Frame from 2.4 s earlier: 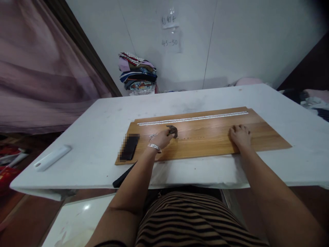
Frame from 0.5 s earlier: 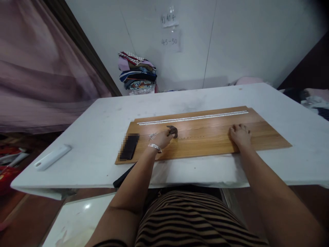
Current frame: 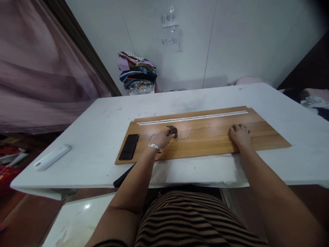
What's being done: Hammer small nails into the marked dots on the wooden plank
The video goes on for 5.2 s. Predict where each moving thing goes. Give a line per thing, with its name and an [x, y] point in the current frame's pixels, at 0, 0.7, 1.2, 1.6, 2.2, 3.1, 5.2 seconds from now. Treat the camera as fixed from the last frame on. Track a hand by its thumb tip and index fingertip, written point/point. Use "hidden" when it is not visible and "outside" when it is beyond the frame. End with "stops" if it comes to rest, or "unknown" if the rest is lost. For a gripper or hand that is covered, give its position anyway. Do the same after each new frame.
claw hammer with yellow and black handle: [171, 132] [169, 132] [186, 128] [187, 133] stops
left hand: [173, 135]/[173, 136] [176, 118]/[175, 127] [186, 129]/[186, 126] [170, 143]/[173, 144] [170, 142]/[173, 142] [170, 138]/[172, 137] [170, 137]/[172, 136]
right hand: [232, 128]/[232, 128] [200, 132]/[198, 127] [179, 134]/[182, 130] [189, 140]/[186, 137] [190, 141]/[185, 136] [189, 141]/[184, 135] [188, 140]/[184, 133]

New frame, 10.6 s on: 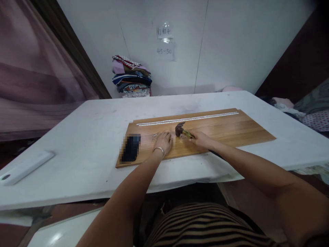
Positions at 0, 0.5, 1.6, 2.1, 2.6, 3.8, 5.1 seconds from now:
claw hammer with yellow and black handle: [187, 134] hidden [186, 134] [186, 134] [186, 134] [186, 134] [166, 128]
left hand: [170, 138]/[172, 137] [170, 138]/[172, 138] [170, 139]/[172, 137] [170, 138]/[172, 137] [170, 139]/[171, 137] [170, 139]/[172, 138] [170, 129]/[168, 135]

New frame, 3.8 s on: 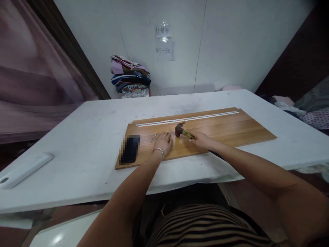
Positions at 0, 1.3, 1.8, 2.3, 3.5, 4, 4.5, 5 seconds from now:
claw hammer with yellow and black handle: [186, 134] [165, 129] [166, 132] [168, 134] stops
left hand: [170, 139]/[171, 138] [170, 129]/[167, 135] unknown

